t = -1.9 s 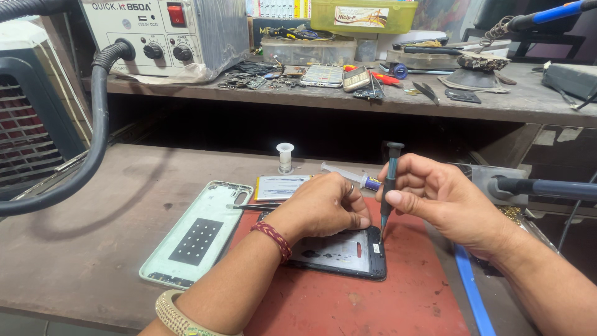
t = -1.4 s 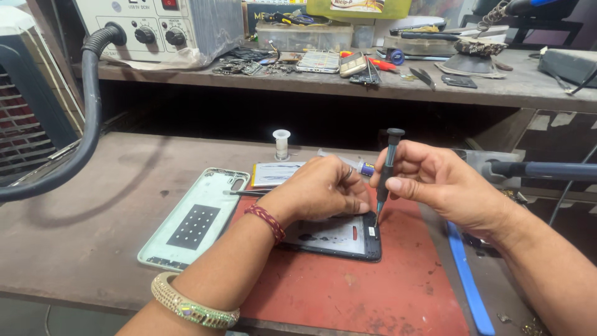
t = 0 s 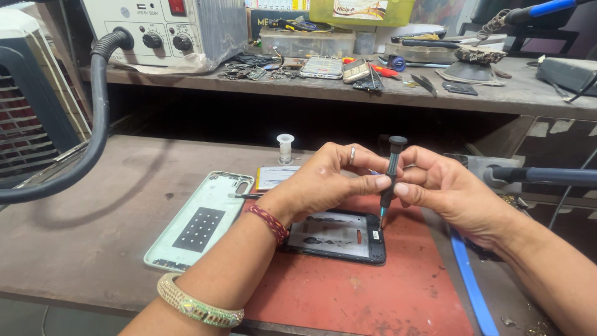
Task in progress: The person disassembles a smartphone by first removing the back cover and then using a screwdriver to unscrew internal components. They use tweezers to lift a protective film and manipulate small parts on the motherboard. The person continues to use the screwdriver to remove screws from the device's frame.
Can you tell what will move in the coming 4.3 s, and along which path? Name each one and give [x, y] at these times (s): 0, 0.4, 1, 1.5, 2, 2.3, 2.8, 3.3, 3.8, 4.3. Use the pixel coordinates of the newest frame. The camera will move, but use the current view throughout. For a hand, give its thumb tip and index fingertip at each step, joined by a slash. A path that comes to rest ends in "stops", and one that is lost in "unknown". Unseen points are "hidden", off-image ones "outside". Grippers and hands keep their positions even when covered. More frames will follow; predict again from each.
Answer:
left hand: [386, 182]/[395, 174] [387, 191]/[383, 179] [390, 184]/[390, 176] [392, 179]/[403, 174] [393, 186]/[378, 179] [387, 174]/[401, 169] [389, 184]/[384, 177] [387, 176]/[395, 175] [393, 191]/[377, 176] [355, 233]/[370, 215]
right hand: [398, 189]/[393, 177] [389, 205]/[383, 197] [392, 202]/[373, 192] [387, 207]/[377, 202] [382, 209]/[365, 200] [384, 209]/[369, 205] [383, 207]/[367, 188] [386, 203]/[366, 200] [386, 206]/[370, 195] [395, 201]/[381, 189]

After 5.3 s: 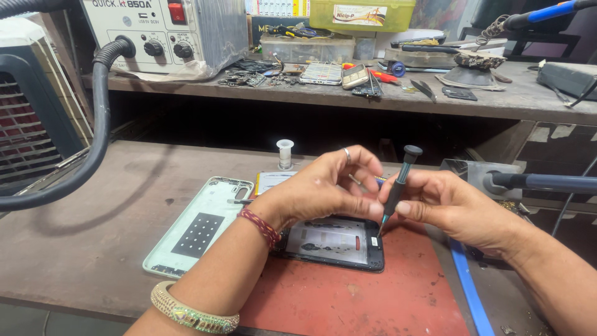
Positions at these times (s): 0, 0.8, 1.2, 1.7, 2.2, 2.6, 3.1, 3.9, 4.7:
black and teal precision screwdriver: [396, 189] [386, 189] stops
left hand: [376, 213]/[380, 178] [388, 196]/[386, 185] [397, 185]/[398, 173] [396, 192]/[378, 181] [387, 174]/[397, 171] [389, 184]/[375, 175] [385, 179]/[386, 174] [387, 182]/[383, 172] [382, 182]/[387, 177]
right hand: [396, 209]/[379, 203] [384, 213]/[374, 202] [387, 211]/[372, 200] [384, 213]/[375, 206] [385, 209]/[368, 207] [384, 210]/[364, 195] [384, 205]/[361, 198] [387, 206]/[366, 201] [386, 208]/[367, 204]

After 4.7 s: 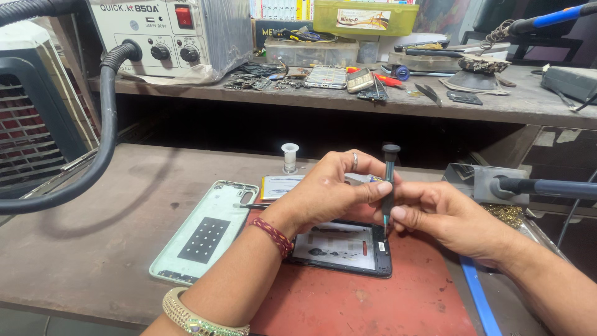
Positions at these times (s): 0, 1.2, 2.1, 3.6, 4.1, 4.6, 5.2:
left hand: [386, 187]/[392, 181] [381, 186]/[384, 180] [394, 194]/[389, 182] [389, 190]/[398, 183] [389, 181]/[400, 179] [392, 193]/[379, 191] [382, 194]/[383, 185]

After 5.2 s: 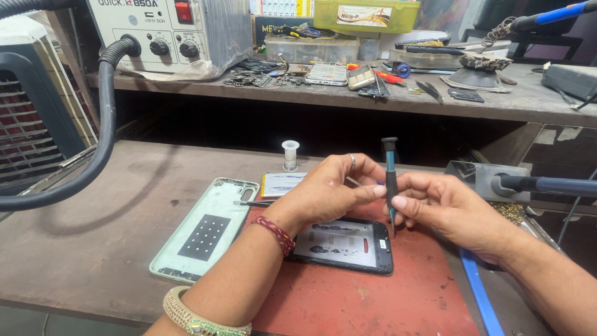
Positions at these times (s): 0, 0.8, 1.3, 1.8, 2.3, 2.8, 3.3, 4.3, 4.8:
left hand: [385, 192]/[385, 183] [366, 231]/[372, 218] [364, 233]/[373, 221] [377, 214]/[384, 190] [391, 181]/[410, 177] [400, 187]/[391, 180] [391, 181]/[396, 176] [397, 187]/[399, 180] [399, 181]/[408, 168]
right hand: [396, 203]/[379, 200] [395, 205]/[383, 197] [395, 205]/[384, 197] [395, 209]/[379, 202] [399, 208]/[377, 202] [390, 214]/[368, 202] [390, 211]/[366, 191] [396, 211]/[372, 193] [394, 209]/[378, 195]

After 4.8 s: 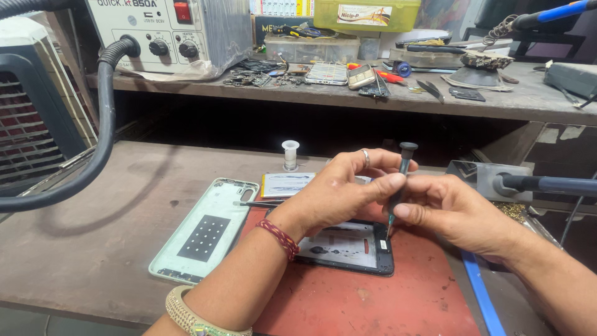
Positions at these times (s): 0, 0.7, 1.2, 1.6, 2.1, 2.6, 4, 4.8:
left hand: [400, 182]/[409, 169] [403, 187]/[408, 177] [407, 199]/[401, 191] [373, 190]/[373, 189] [374, 203]/[372, 198] [381, 174]/[381, 179] [396, 190]/[384, 181] [403, 194]/[388, 180]
right hand: [395, 211]/[379, 197] [398, 214]/[377, 204] [395, 218]/[369, 196] [397, 209]/[383, 197] [395, 214]/[381, 205] [396, 215]/[378, 208] [390, 223]/[373, 207] [391, 214]/[375, 209]

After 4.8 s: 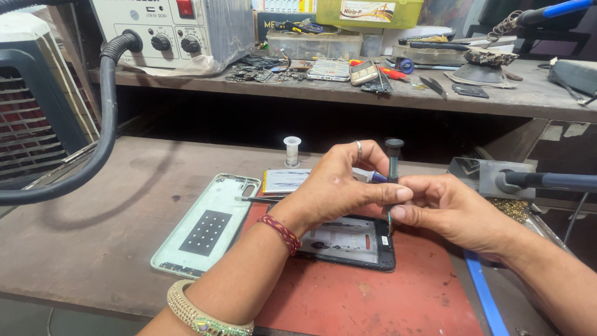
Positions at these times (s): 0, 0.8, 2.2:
left hand: [405, 191]/[390, 177] [397, 185]/[406, 178] [373, 235]/[377, 223]

